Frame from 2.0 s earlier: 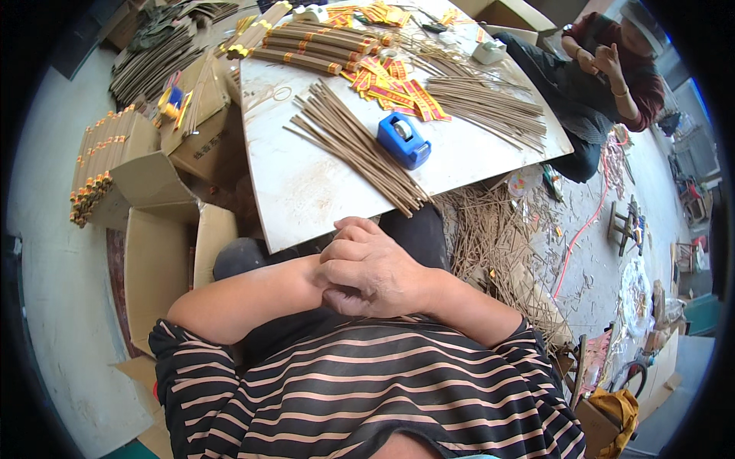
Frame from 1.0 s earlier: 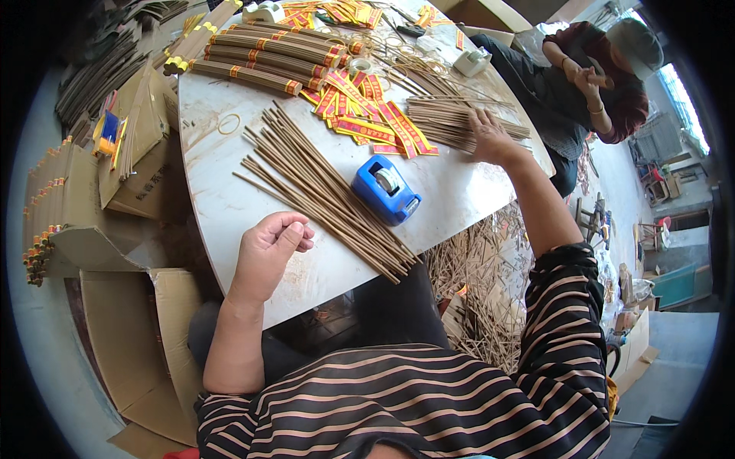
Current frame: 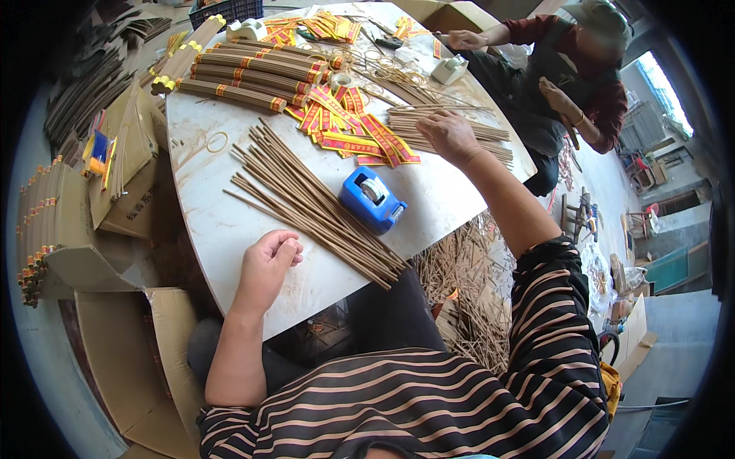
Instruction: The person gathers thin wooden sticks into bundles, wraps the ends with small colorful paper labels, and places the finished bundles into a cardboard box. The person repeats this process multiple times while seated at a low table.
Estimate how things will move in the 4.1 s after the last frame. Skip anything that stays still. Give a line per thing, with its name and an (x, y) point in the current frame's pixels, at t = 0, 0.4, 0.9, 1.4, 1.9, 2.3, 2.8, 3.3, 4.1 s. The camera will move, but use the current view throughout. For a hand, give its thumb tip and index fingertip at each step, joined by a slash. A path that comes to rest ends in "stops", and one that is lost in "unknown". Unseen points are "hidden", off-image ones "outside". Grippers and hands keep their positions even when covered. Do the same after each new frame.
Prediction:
bundle of thin wooden sticks: (450, 132) (450, 132) (450, 132) (448, 133) (446, 128) (449, 127) (465, 134) (480, 105) (297, 102)
right hand: (424, 133)/(421, 129) (519, 192)/(519, 188) (471, 188)/(470, 148) (449, 154)/(442, 127) (451, 143)/(448, 133) (452, 144)/(450, 136) (460, 139)/(459, 130) (477, 118)/(480, 108) (179, 244)/(178, 222)

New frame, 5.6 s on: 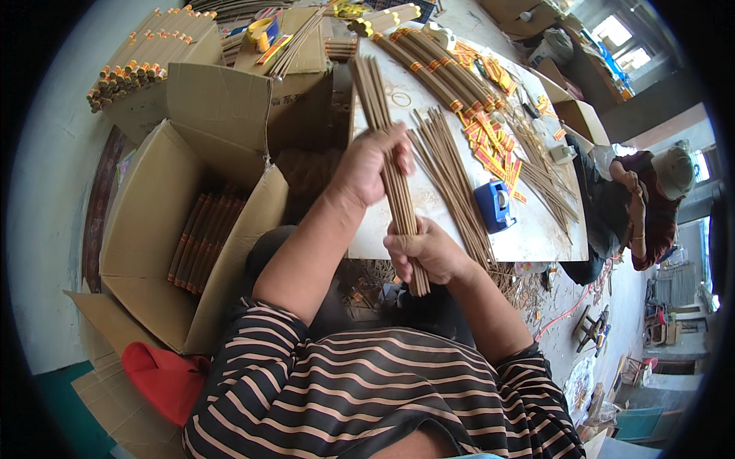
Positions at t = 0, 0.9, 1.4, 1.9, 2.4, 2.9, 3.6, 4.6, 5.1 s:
bundle of thin wooden sticks: (392, 178) (381, 219) (382, 221) (351, 189) (363, 199) (369, 201) (379, 199) (469, 147) (417, 160)
small handful of thin wooden sticks: hidden hidden hidden (448, 186) (451, 183) (456, 180) (386, 169) hidden hidden
left hand: (399, 120)/(397, 141) (370, 137)/(369, 154) (377, 158)/(377, 178) (336, 129)/(336, 157) (361, 143)/(355, 163) (368, 145)/(364, 163) (379, 148)/(387, 155) (501, 169)/(493, 148) (453, 118)/(446, 118)
right hand: (386, 242)/(395, 243) (391, 274)/(393, 282) (390, 285)/(397, 291) (455, 229)/(471, 222) (468, 221)/(473, 216) (476, 205)/(480, 207) (412, 227)/(417, 231) (405, 187)/(413, 165) (399, 222)/(404, 215)

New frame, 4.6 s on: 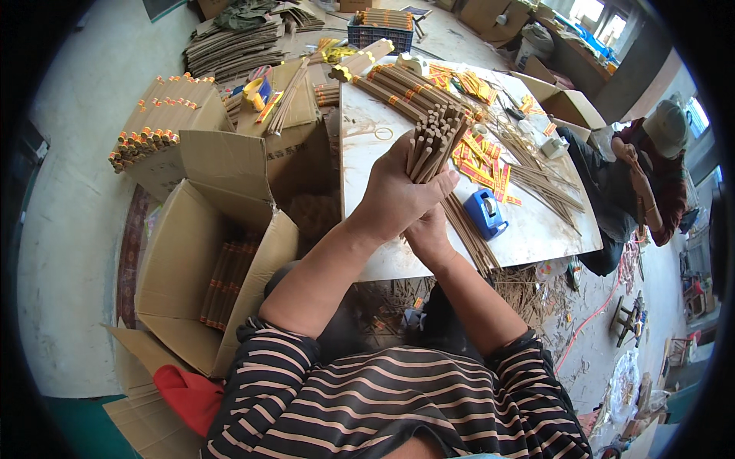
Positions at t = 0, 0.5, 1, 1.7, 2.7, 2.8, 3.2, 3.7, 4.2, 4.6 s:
bundle of thin wooden sticks: (427, 163) (379, 185) (370, 240) (366, 245) (361, 247) (359, 247) (364, 245) (368, 241) (367, 238) (364, 226)
left hand: (451, 175)/(440, 158) (389, 143)/(388, 144) (350, 175)/(350, 186) (349, 180)/(345, 194) (334, 175)/(334, 187) (333, 175)/(333, 186) (343, 181)/(339, 191) (359, 186)/(354, 196) (360, 188)/(354, 196) (366, 188)/(361, 205)
right hand: (385, 212)/(390, 191) (380, 242)/(386, 236) (377, 286)/(384, 279) (372, 289)/(379, 285) (372, 297)/(380, 296) (371, 298)/(379, 295) (375, 294)/(384, 290) (375, 287)/(386, 282) (381, 280)/(390, 276) (378, 270)/(391, 265)

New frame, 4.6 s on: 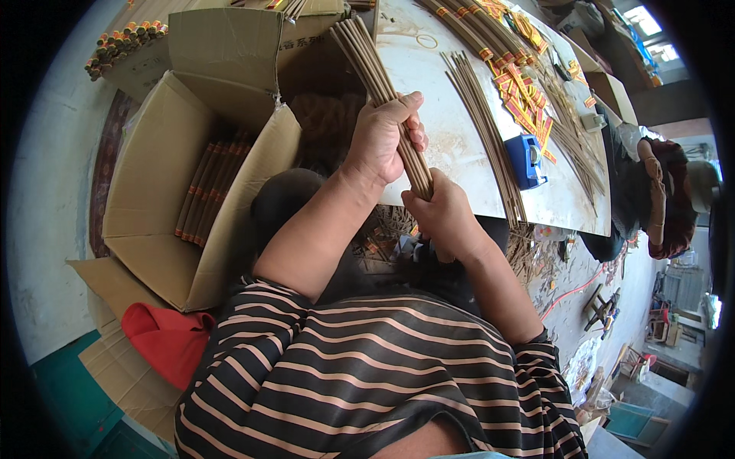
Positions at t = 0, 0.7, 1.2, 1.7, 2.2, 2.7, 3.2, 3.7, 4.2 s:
bundle of thin wooden sticks: (401, 138) (379, 125) (336, 104) (382, 126) (379, 138) (378, 137) (382, 136) (372, 122) (385, 130)
single thin wooden stick: hidden hidden (463, 197) (472, 146) stops
left hand: (417, 92)/(407, 111) (376, 66)/(371, 88) (307, 48)/(309, 68) (387, 77)/(375, 91) (378, 69)/(368, 89) (377, 75)/(373, 89) (377, 66)/(367, 92) (373, 62)/(364, 94) (379, 66)/(383, 90)
right hand: (404, 194)/(420, 192) (438, 190)/(442, 188) (497, 232)/(502, 230) (476, 178)/(484, 167) (397, 208)/(410, 203) (407, 196)/(422, 193) (397, 204)/(412, 202) (452, 174)/(451, 175) (499, 168)/(499, 171)

